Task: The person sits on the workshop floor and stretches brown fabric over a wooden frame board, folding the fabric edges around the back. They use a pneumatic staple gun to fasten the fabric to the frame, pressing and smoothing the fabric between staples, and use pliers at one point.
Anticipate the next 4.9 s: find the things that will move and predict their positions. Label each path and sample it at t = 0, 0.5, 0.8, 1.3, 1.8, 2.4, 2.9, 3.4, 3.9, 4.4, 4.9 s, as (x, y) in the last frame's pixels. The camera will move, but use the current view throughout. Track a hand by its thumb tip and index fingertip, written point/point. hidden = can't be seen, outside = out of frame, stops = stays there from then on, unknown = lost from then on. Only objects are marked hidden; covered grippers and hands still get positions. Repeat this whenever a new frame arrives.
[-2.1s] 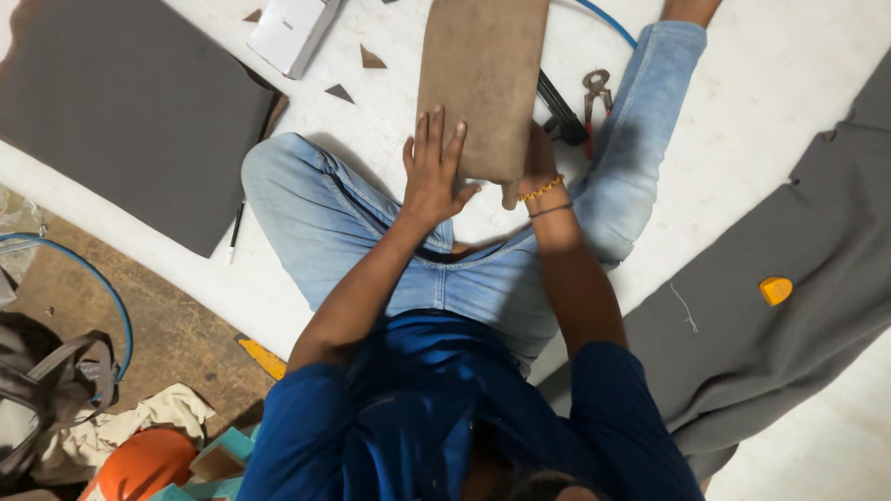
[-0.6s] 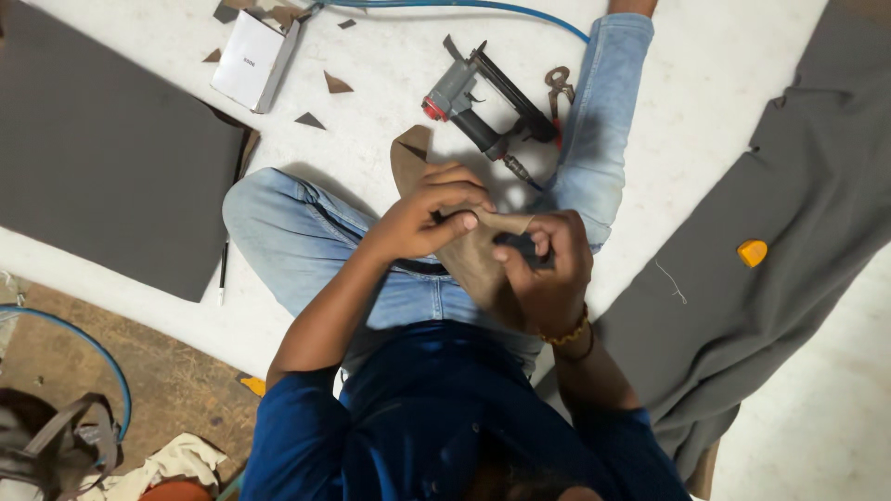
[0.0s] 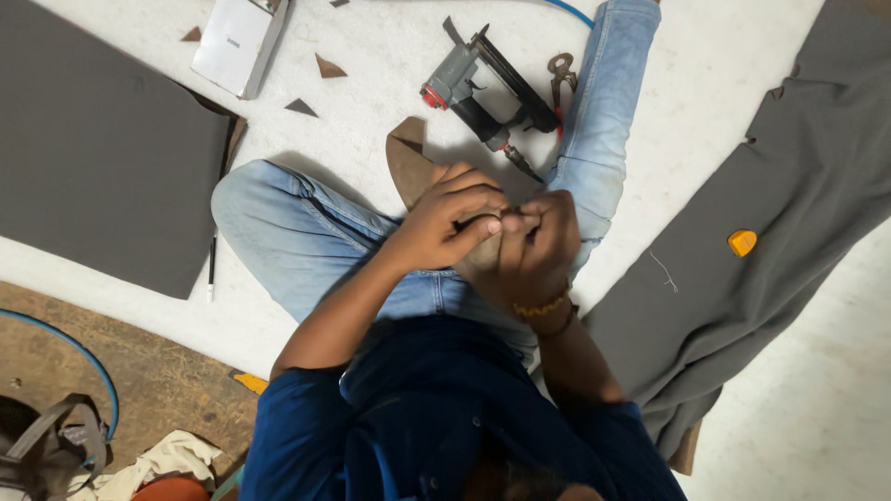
brown fabric-covered board: (462, 237) (468, 235) (463, 215) (413, 222) (380, 149) (376, 127) (373, 119) (366, 116) (352, 140) (336, 140) (333, 112)
left hand: (497, 229)/(501, 210) (485, 228)/(492, 230) (447, 162)/(450, 149) (412, 205)/(375, 124) (405, 143)/(467, 75) (371, 136)/(441, 83) (339, 140)/(394, 61) (362, 144)/(395, 81) (424, 119)/(419, 82) (414, 109)/(410, 83) (374, 47)/(359, 18)
right hand: (513, 207)/(528, 208) (531, 200)/(538, 222) (479, 134)/(468, 164) (403, 106)/(416, 145) (475, 88)/(445, 104) (403, 120)/(411, 132) (390, 124)/(381, 137) (400, 119)/(395, 130) (399, 134)/(388, 137) (410, 130)/(412, 125) (439, 109)/(454, 90)

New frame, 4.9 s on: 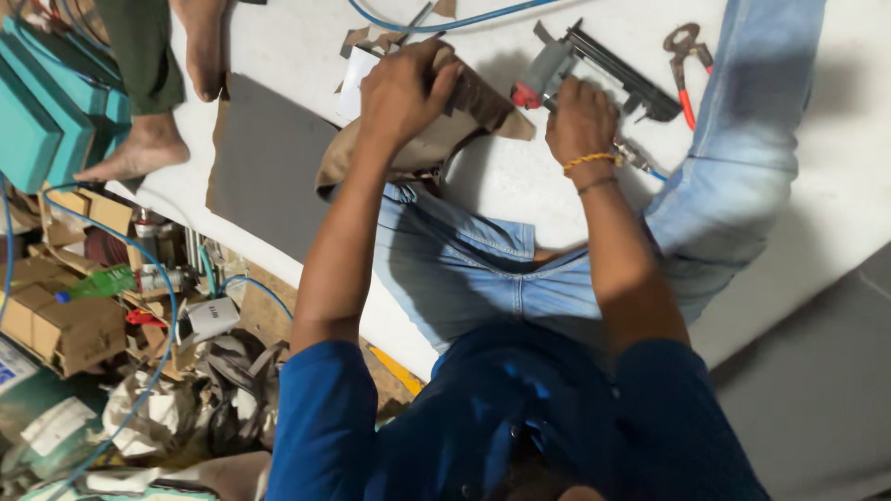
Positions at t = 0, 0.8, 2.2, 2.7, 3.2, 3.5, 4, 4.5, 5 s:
brown fabric-covered board: (425, 132) (400, 139) (406, 139) (409, 125) (400, 112) (415, 113) (450, 112) (481, 137) (475, 142)
pneumatic staple gun: (588, 84) (497, 131) (495, 143) (526, 98) (523, 138) (518, 119) stops
left hand: (456, 68)/(443, 46) (455, 77)/(446, 44) (453, 83)/(430, 17) (428, 31)/(415, 29) (401, 104)/(384, 28) (421, 111)/(397, 33) (464, 124)/(437, 43) (493, 161)/(462, 60) (454, 51)/(473, 18)
right hand: (553, 111)/(566, 89) (491, 165)/(496, 143) (481, 180)/(497, 156) (537, 132)/(540, 96) (541, 171)/(533, 166) (480, 90)/(477, 89) (507, 39)/(514, 49) (520, 39)/(500, 45) (511, 53)/(493, 54)

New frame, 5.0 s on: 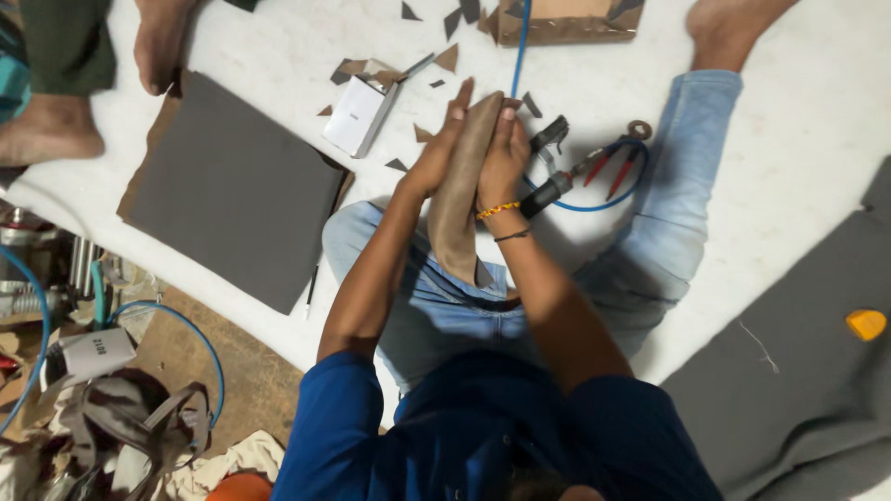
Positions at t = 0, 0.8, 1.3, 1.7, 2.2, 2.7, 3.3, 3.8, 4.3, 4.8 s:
brown fabric-covered board: (464, 184) (473, 188) (448, 180) (423, 173) (429, 170) (420, 170) (417, 167) (411, 170) (409, 171) (421, 163)
pneumatic staple gun: (540, 170) (540, 170) (540, 170) (540, 170) (534, 179) (531, 125) (500, 115) (492, 141) (487, 142) (547, 128)
left hand: (463, 101)/(476, 75) (500, 189)/(483, 108) (464, 157)/(475, 98) (418, 156)/(435, 100) (405, 150)/(430, 94) (403, 157)/(418, 114) (392, 151)/(412, 105) (398, 152)/(405, 141) (394, 152)/(402, 142) (402, 134)/(395, 73)
right hand: (510, 113)/(488, 110) (513, 120)/(488, 122) (479, 114)/(463, 112) (448, 121)/(442, 135) (511, 203)/(509, 198) (497, 157)/(507, 144) (490, 145)/(502, 113) (485, 164)/(501, 140) (484, 165)/(493, 156) (530, 156)/(536, 127)

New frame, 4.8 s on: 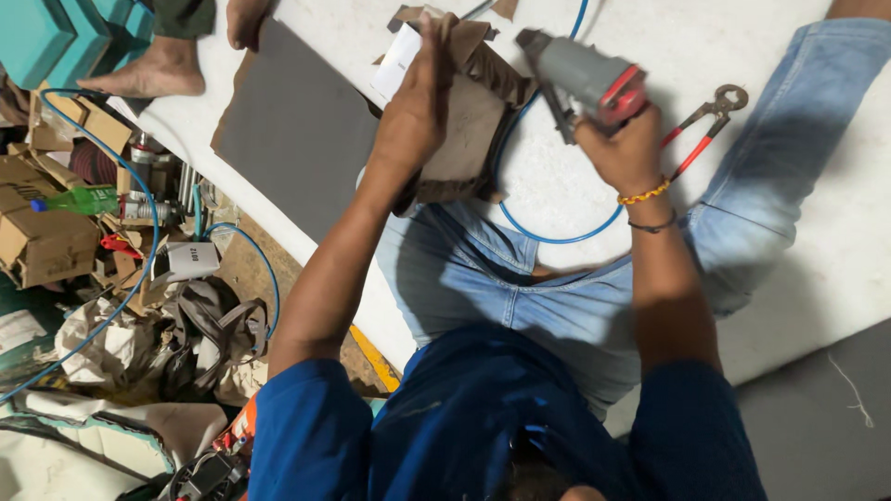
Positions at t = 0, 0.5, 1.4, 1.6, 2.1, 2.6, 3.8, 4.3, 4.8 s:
brown fabric-covered board: (455, 118) (451, 125) (484, 118) (493, 109) (489, 117) (482, 123) (452, 117) (457, 113) (479, 119)
pneumatic staple gun: (585, 84) (506, 112) (587, 141) (587, 141) (587, 141) (587, 141) (509, 137) (574, 98) (542, 125)
left hand: (441, 86)/(429, 17) (434, 100)/(415, 31) (486, 183)/(458, 105) (495, 175)/(466, 91) (488, 167)/(475, 76) (470, 171)/(482, 103) (436, 160)/(446, 125) (451, 155)/(438, 95) (480, 213)/(435, 148)
right hand: (577, 119)/(589, 85) (517, 136)/(536, 113) (536, 140)/(529, 135) (517, 105)/(504, 107) (505, 111)/(491, 113) (492, 120)/(479, 109) (523, 171)/(549, 132) (573, 135)/(578, 104) (559, 170)/(566, 163)

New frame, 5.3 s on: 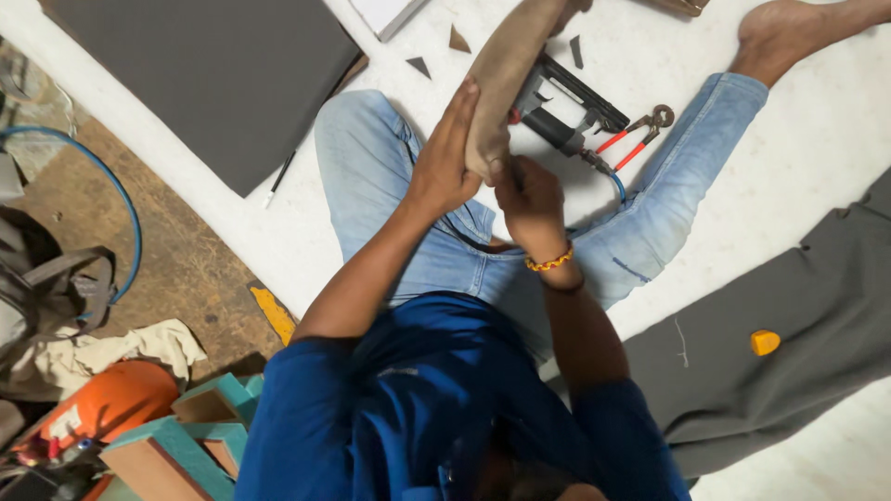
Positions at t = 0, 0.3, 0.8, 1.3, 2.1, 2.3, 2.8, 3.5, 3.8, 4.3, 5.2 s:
brown fabric-covered board: (507, 77) (495, 70) (487, 63) (473, 62) (486, 178) (484, 181) (520, 176) (521, 169) (526, 175) (524, 178) (522, 183)
left hand: (473, 160)/(469, 86) (457, 161)/(459, 81) (466, 158)/(456, 77) (461, 150)/(438, 68) (536, 97)/(545, 63) (548, 115)/(559, 89) (578, 142)/(594, 112) (569, 135)/(586, 105) (600, 142)/(598, 119) (584, 155)/(589, 129) (554, 158)/(552, 146)
right hand: (495, 165)/(494, 184) (492, 159)/(491, 181) (470, 159)/(489, 167) (466, 173)/(467, 133) (571, 85)/(570, 77) (584, 114)/(587, 101) (590, 178)/(584, 178) (582, 161)/(597, 135) (589, 168)/(595, 144) (606, 168)/(627, 173) (548, 177)/(560, 184)

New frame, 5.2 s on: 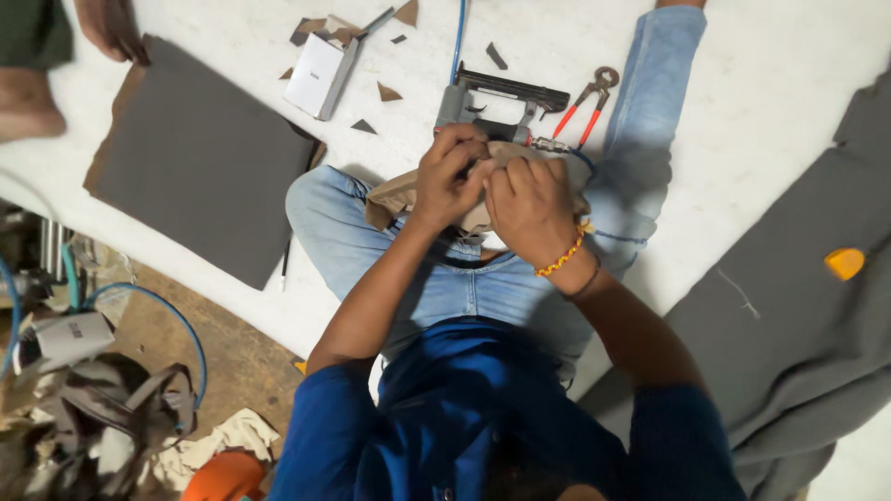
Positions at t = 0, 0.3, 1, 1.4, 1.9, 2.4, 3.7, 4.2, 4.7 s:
brown fabric-covered board: (466, 198) (467, 188) (480, 199) (467, 183) (469, 179) (503, 194) (496, 200) stops
pneumatic staple gun: (494, 109) (494, 109) (494, 109) (494, 109) (494, 109) (494, 109) (655, 219) (646, 213) (641, 212)
left hand: (490, 164)/(482, 154) (492, 163)/(497, 139) (473, 166)/(465, 172) (439, 126)/(447, 137) (477, 122)/(476, 136) (511, 117)/(509, 116) (593, 176)/(579, 182) (598, 179)/(586, 181) (597, 173)/(589, 170)
right hand: (485, 184)/(498, 186) (495, 173)/(500, 159) (543, 177)/(536, 149) (475, 217)/(482, 150) (479, 178)/(501, 101) (519, 149)/(526, 136) (681, 271)/(689, 224) (691, 259)/(677, 212) (677, 260)/(673, 210)

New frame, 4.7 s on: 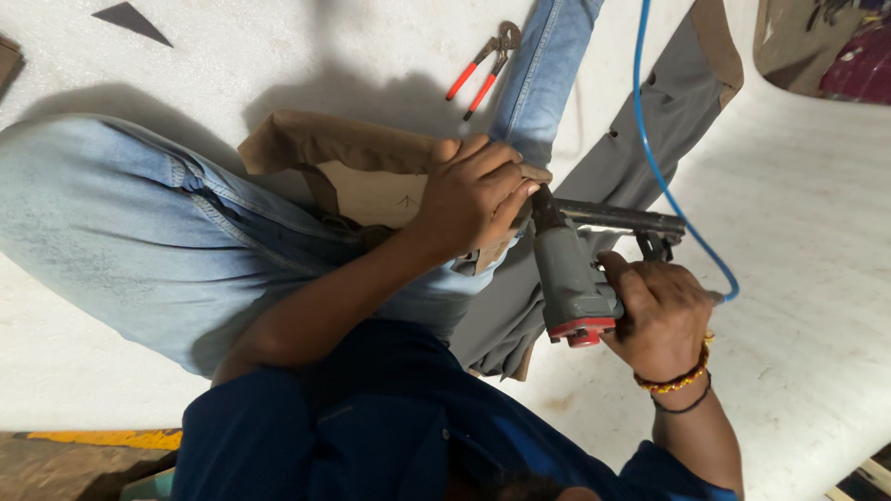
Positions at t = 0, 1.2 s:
brown fabric-covered board: (395, 188) (385, 206)
pneumatic staple gun: (592, 264) (575, 91)
left hand: (531, 190)/(523, 183) (486, 200)/(472, 170)
right hand: (593, 293)/(604, 255) (575, 131)/(592, 106)

